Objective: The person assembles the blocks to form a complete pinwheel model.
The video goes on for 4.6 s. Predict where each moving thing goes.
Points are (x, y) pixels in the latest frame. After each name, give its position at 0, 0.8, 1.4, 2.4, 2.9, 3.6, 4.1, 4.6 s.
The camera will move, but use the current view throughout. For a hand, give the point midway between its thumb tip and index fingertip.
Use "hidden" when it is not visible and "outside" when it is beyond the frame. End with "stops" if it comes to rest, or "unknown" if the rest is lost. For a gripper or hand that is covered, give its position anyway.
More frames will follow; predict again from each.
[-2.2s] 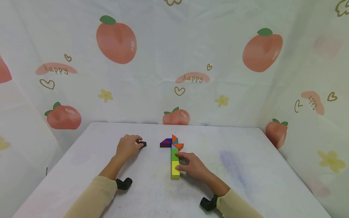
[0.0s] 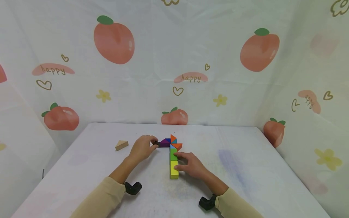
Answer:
black triangular block: (155, 144) (163, 151) (165, 150) stops
left hand: (156, 144) (161, 151) (161, 151) (164, 149) (163, 147) (145, 138) (133, 139) (123, 140)

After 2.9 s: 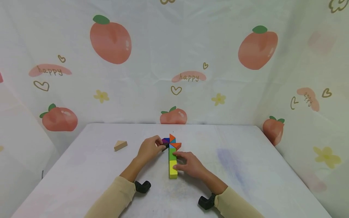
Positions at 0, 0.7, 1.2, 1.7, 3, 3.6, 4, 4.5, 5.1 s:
natural wood triangular block: (120, 145) (120, 145) hidden hidden (124, 141) (132, 138) (135, 138) (141, 140) (150, 149)
left hand: (161, 147) (144, 138) (132, 139) (121, 141) (122, 140) (131, 137) (135, 136) (141, 138) (150, 149)

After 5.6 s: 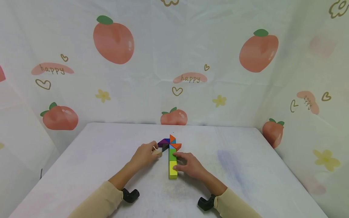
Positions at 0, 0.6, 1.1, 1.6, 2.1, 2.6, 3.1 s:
natural wood triangular block: (156, 153) (157, 155) (160, 155) (164, 154) (166, 154) (167, 151) (167, 150)
left hand: (157, 153) (155, 156) (158, 158) (163, 158) (164, 158) (165, 156) (163, 154)

